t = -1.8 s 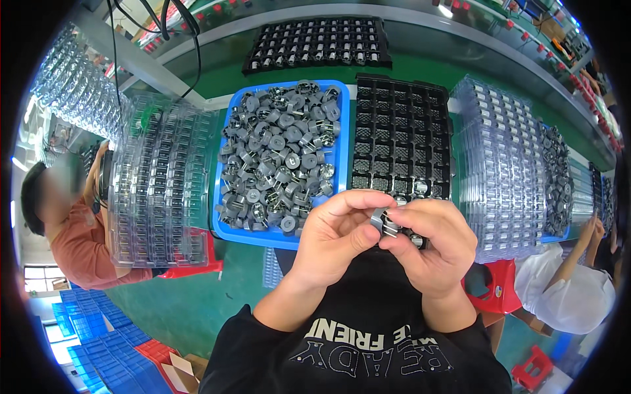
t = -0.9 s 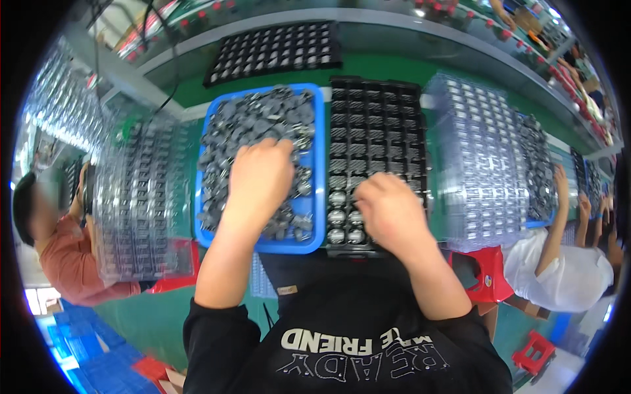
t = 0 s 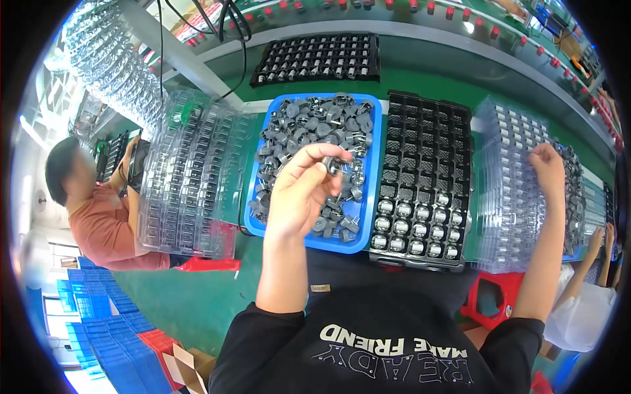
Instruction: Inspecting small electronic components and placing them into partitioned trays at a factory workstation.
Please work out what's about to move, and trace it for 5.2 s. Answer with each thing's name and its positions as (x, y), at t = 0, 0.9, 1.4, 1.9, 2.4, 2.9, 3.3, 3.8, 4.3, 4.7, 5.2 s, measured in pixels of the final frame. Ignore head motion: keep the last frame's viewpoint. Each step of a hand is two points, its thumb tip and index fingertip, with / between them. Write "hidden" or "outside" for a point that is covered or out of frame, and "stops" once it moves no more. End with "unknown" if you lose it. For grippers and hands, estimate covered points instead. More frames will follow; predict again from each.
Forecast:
grey round socket with metal pins: (332, 164) (401, 226) (393, 231) (418, 178) (401, 184) (385, 189) stops
grey round socket with metal pins: hidden hidden hidden hidden hidden (333, 158) (350, 197) (403, 225) (399, 226) (397, 230) (392, 230)
left hand: (320, 163)/(336, 152) (393, 239)/(399, 200) (385, 243)/(392, 209) (337, 177)/(347, 159) (319, 165)/(323, 160) (327, 162)/(335, 144) (345, 209)/(356, 178) (395, 234)/(404, 203) (389, 237)/(400, 207) (389, 241)/(402, 209) (391, 240)/(397, 211)
right hand: (532, 158)/(535, 154) (400, 243)/(415, 222) (388, 248)/(402, 226) (428, 186)/(431, 183) (392, 192)/(393, 182) (517, 139)/(527, 139) (521, 145)/(520, 139) (421, 233)/(425, 219) (408, 236)/(411, 224) (395, 248)/(407, 223) (397, 242)/(408, 233)

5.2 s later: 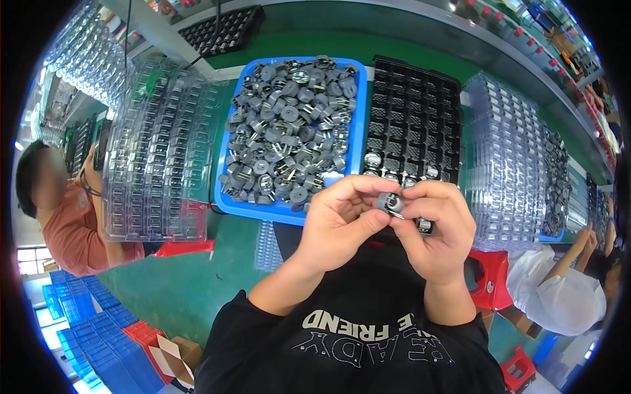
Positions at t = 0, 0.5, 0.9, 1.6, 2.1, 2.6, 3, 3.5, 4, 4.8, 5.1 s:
grey round socket with metal pins: (390, 204) (419, 168) (414, 167) stops
grey round socket with metal pins: hidden hidden (250, 133) (327, 177) (367, 198) (387, 204) (388, 205) (389, 182) (391, 173) (395, 163) (395, 163)
left hand: (386, 215)/(392, 183) (279, 135)/(270, 123) (257, 141)/(255, 125) (314, 194)/(327, 153) (359, 208)/(367, 169) (378, 214)/(380, 167) (379, 215)/(378, 172) (356, 188)/(362, 153) (271, 134)/(279, 118) (326, 163)/(352, 142) (340, 173)/(359, 148)
right hand: (393, 218)/(406, 207) (431, 170)/(432, 166) (462, 175)/(469, 154) (519, 122)/(521, 120) (518, 157)/(519, 144) (384, 223)/(400, 196) (381, 221)/(395, 196) (403, 187)/(408, 183) (390, 167)/(390, 159) (492, 113)/(503, 114) (493, 113)/(498, 114)

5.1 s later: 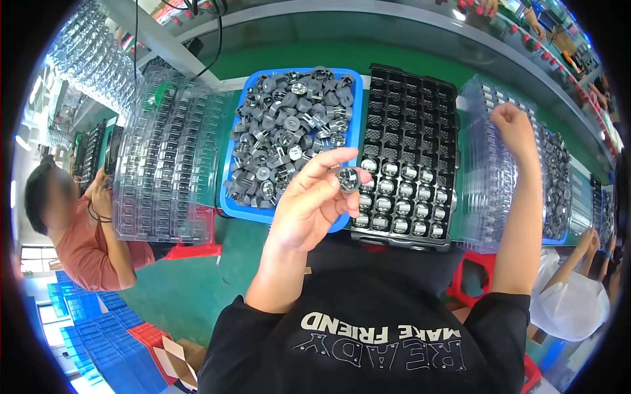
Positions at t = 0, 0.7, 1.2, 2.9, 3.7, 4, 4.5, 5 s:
grey round socket with metal pins: (348, 179) (368, 192) (375, 199) (443, 179) stops
grey round socket with metal pins: hidden hidden hidden (294, 156) (352, 180) (373, 193) (380, 200) (377, 201)
left hand: (332, 179)/(352, 155) (361, 198)/(370, 171) (364, 208)/(374, 180) (290, 166)/(289, 156) (337, 190)/(353, 159) (361, 199)/(372, 170) (369, 209)/(381, 177) (371, 210)/(377, 179)
right hand: (491, 117)/(496, 118) (407, 202)/(409, 184) (372, 216)/(386, 193) (501, 148)/(509, 138) (526, 120)/(525, 115) (452, 194)/(454, 175) (377, 219)/(393, 190) (379, 213)/(390, 198)

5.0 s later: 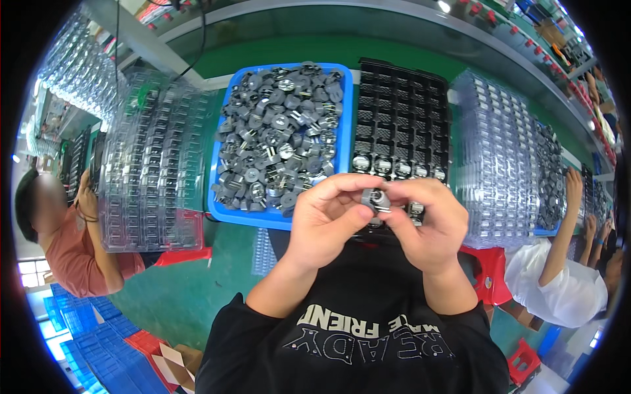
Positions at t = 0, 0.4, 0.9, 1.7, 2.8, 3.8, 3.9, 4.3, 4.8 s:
grey round socket with metal pins: (376, 200) (456, 154) (450, 156) (441, 159) stops
grey round socket with metal pins: hidden hidden hidden (283, 132) (364, 200) (435, 152) (428, 155) stops
grey round socket with metal pins: hidden hidden hidden hidden hidden hidden hidden (255, 120) (345, 171)
left hand: (371, 210)/(376, 178) (305, 146)/(308, 121) (280, 138)/(285, 122) (266, 136)/(279, 113) (356, 209)/(363, 175) (270, 109)/(257, 105) (273, 109)/(260, 106) (257, 128)/(259, 116) (328, 174)/(355, 145)
right hand: (379, 212)/(390, 198) (456, 171)/(460, 167) (440, 164)/(442, 159) (526, 147)/(527, 149) (366, 215)/(378, 189) (444, 153)/(448, 150) (434, 157)/(437, 154) (478, 153)/(484, 140) (528, 137)/(529, 139)

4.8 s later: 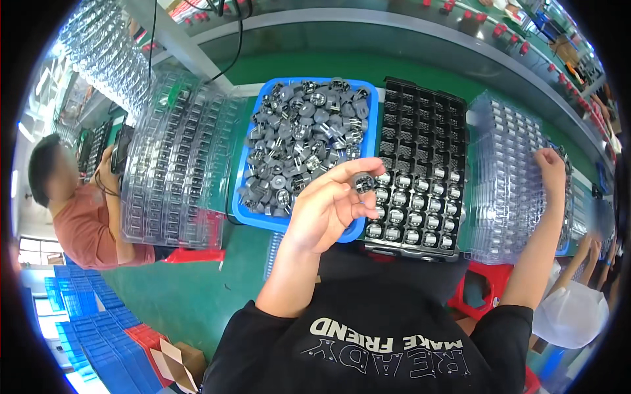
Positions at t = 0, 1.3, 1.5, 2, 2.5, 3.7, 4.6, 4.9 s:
grey round socket with metal pins: (363, 182) (392, 227) (387, 227) (413, 174) hidden (419, 168) stops
grey round socket with metal pins: hidden hidden hidden hidden hidden (353, 177) (394, 215) (391, 217)
left hand: (346, 185)/(372, 159) (374, 225)/(393, 209) (375, 223)/(391, 211) (341, 167)/(334, 144) (301, 139)/(289, 124) (359, 189)/(368, 153) (384, 223)/(392, 191) (383, 229)/(389, 200)
right hand: (536, 155)/(537, 157) (382, 247)/(398, 221) (382, 242)/(394, 221) (419, 185)/(425, 183) (428, 169)/(430, 165) (533, 146)/(533, 139) (392, 228)/(409, 212) (391, 229)/(407, 214)

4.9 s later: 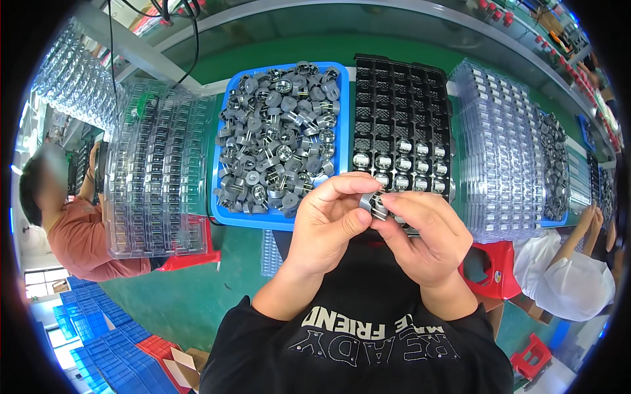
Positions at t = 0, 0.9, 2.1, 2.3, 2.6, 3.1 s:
grey round socket with metal pins: (375, 204) (385, 161) (391, 208) (391, 212) (386, 212) (368, 209)
left hand: (366, 218)/(370, 185) (307, 131)/(311, 110) (382, 207)/(393, 177) (390, 229)/(386, 180) (390, 234)/(384, 184) (375, 221)/(371, 192)
right hand: (377, 217)/(391, 200) (388, 155)/(387, 148) (371, 220)/(396, 200) (376, 225)/(395, 211) (384, 224)/(397, 215) (385, 210)/(386, 206)

